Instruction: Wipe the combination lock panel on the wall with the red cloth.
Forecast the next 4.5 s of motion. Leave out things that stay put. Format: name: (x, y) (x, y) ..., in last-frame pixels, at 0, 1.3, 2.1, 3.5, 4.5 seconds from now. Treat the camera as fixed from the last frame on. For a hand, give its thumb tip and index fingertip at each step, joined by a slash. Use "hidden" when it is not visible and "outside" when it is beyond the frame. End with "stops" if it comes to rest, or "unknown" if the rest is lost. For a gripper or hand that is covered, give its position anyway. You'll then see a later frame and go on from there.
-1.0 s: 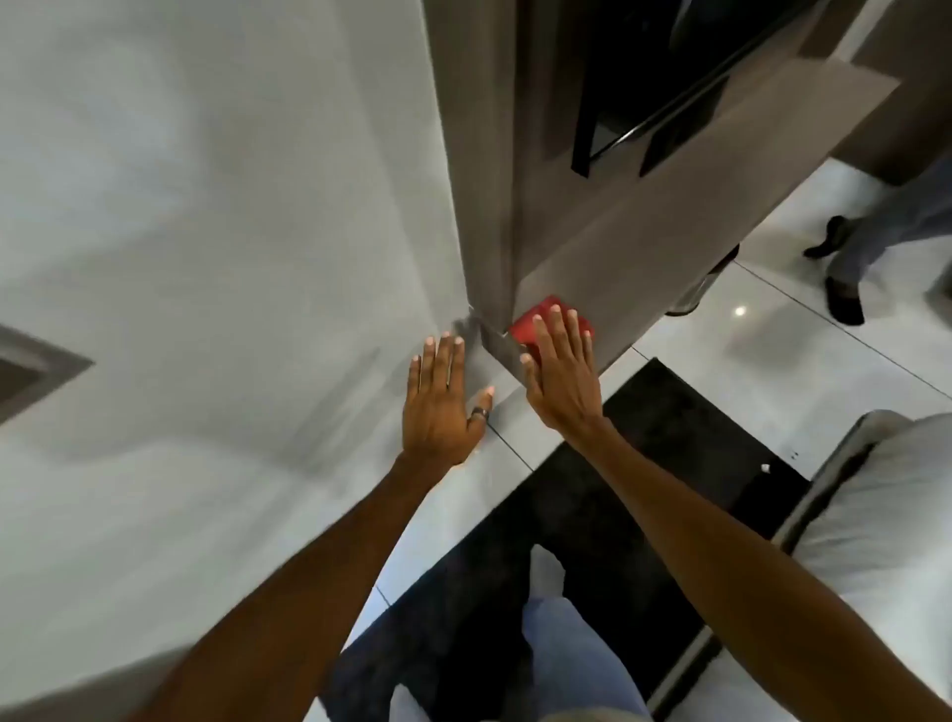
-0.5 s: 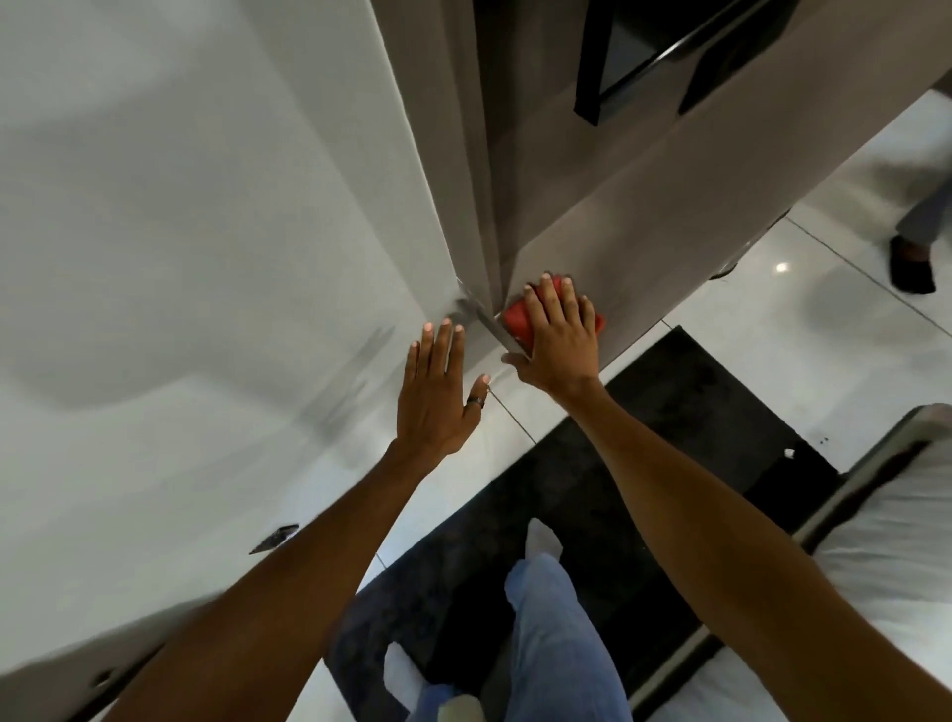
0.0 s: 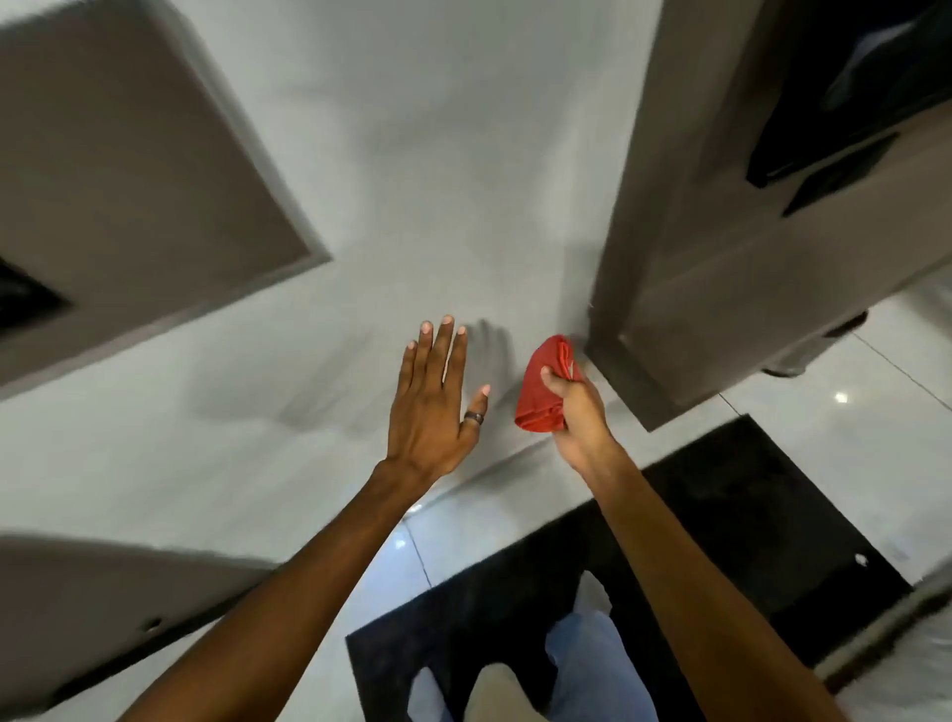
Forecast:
red cloth: (544, 386) outside outside outside outside
left hand: (483, 384)/(456, 329) outside outside outside outside
right hand: (538, 371)/(547, 355) outside outside outside outside

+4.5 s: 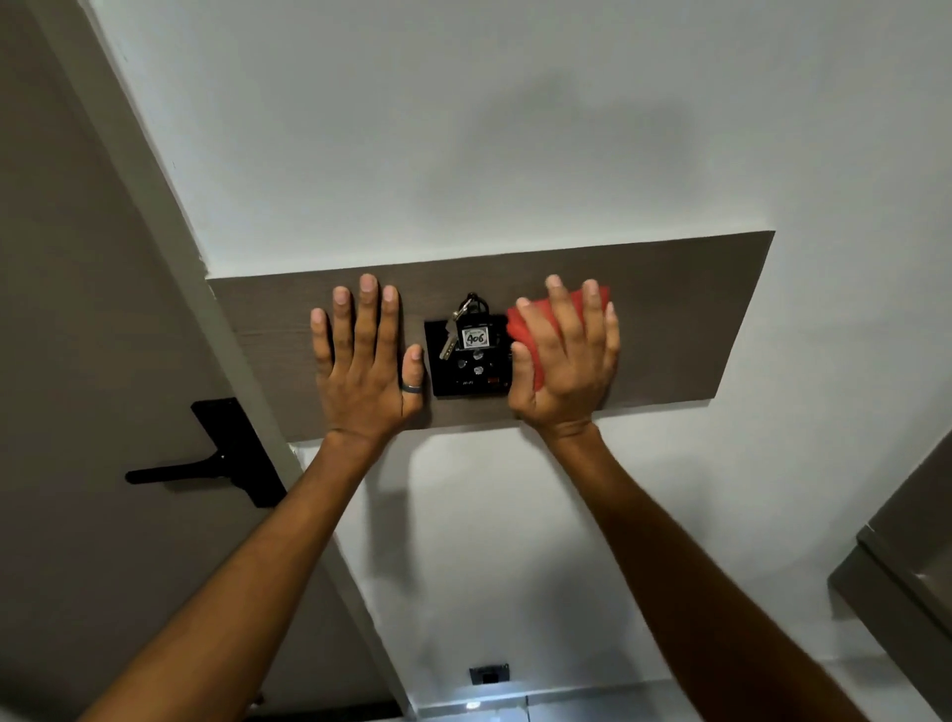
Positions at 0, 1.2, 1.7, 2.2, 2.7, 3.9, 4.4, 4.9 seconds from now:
red cloth: (558, 330) (543, 329) (472, 357) (476, 362) (484, 356) (548, 359) (555, 322) (650, 453)
left hand: (407, 342)/(377, 288) (405, 341)/(376, 286) (403, 342)/(374, 286) (402, 340)/(374, 285) (404, 340)/(375, 286) (404, 341)/(377, 286) (402, 339)/(377, 286) (505, 404)/(492, 356)
right hand: (522, 328)/(528, 287) (505, 324)/(507, 287) (431, 376)/(431, 334) (438, 364)/(449, 327) (447, 360)/(459, 320) (510, 366)/(513, 333) (515, 330)/(513, 291) (657, 427)/(655, 404)

